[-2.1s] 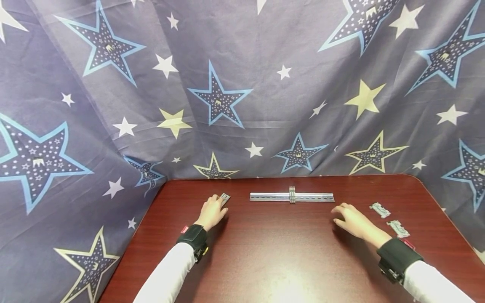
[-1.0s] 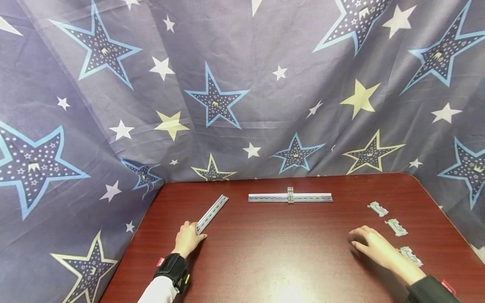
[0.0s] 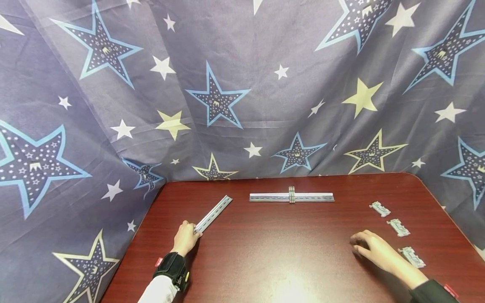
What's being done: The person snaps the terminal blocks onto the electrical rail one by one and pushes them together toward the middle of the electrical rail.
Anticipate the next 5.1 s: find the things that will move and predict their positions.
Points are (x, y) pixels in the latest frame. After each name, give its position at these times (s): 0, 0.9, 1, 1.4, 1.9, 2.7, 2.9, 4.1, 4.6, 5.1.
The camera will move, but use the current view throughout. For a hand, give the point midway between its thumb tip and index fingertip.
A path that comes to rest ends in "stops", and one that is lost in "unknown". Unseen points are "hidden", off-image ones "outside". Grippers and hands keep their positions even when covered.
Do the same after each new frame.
bare slotted metal rail: (203, 225) (217, 216) (221, 215) (237, 217) (254, 224) (267, 231) (269, 233) (276, 239) stops
left hand: (191, 231) (207, 219) (210, 218) (225, 220) (240, 225) (254, 230) (256, 233) (262, 239) (255, 238) (241, 239)
right hand: (342, 241) (342, 242) (342, 242) (341, 242) (342, 242) (341, 244) (340, 244) (331, 244) (320, 239) (309, 236)

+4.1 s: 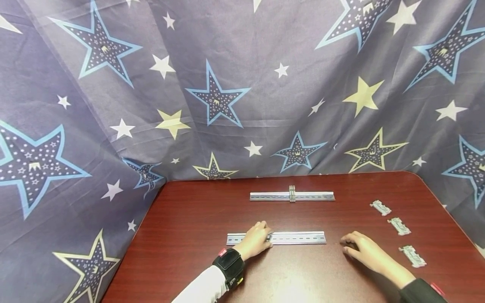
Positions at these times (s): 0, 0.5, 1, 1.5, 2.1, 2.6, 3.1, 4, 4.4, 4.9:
bare slotted metal rail: (277, 238) (277, 238) (280, 238) (277, 238) (278, 238) (284, 237) (291, 232) (295, 225) stops
left hand: (263, 238) (256, 237) (241, 238) (235, 238) (235, 239) (242, 236) (249, 232) (253, 226) stops
right hand: (331, 243) (321, 238) (310, 235) (300, 236) (300, 237) (307, 235) (314, 232) (316, 224) stops

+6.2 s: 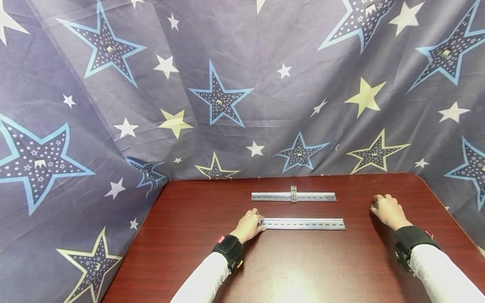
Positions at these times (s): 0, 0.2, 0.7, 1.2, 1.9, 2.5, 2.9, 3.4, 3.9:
gray terminal block: (375, 205) (376, 205) (376, 206) (376, 206) (373, 209) (368, 210) (360, 211) (347, 214) (331, 217)
right hand: (362, 203) (364, 204) (367, 209) (365, 206) (364, 208) (359, 209) (351, 207) (338, 209) (324, 211)

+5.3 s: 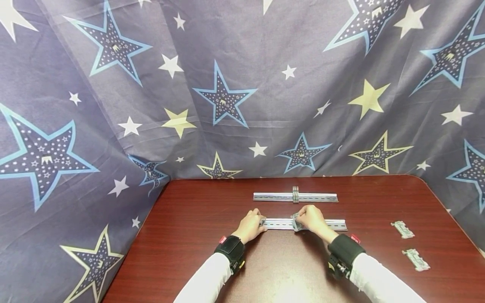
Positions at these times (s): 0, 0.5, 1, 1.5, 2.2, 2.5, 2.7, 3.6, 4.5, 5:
gray terminal block: (296, 222) (287, 222) (279, 224) (274, 225) stops
right hand: (289, 218) (281, 218) (272, 219) (268, 219) (267, 217) (264, 216) (263, 215) (263, 212) (271, 214) (297, 210)

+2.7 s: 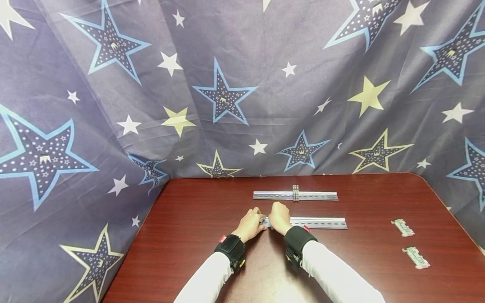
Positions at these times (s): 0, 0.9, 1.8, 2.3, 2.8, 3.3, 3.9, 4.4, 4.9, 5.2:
right hand: (263, 213) (263, 210) (270, 212) (297, 208) (339, 205) (376, 208) (390, 217) (391, 223) unknown

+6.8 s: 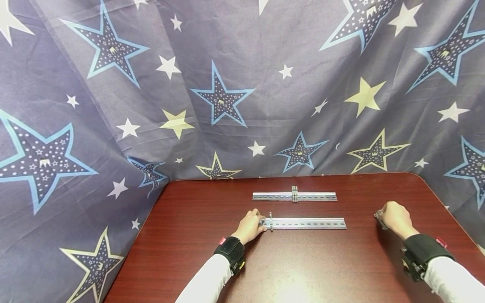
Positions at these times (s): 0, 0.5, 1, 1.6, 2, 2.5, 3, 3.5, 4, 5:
gray terminal block: (380, 219) (363, 214) (343, 212) (320, 214) (306, 216) (294, 219) (284, 221) (281, 223) (280, 223) (276, 223)
right hand: (372, 217) (355, 211) (335, 209) (312, 209) (298, 210) (286, 213) (277, 216) (274, 218) (273, 218) (269, 212)

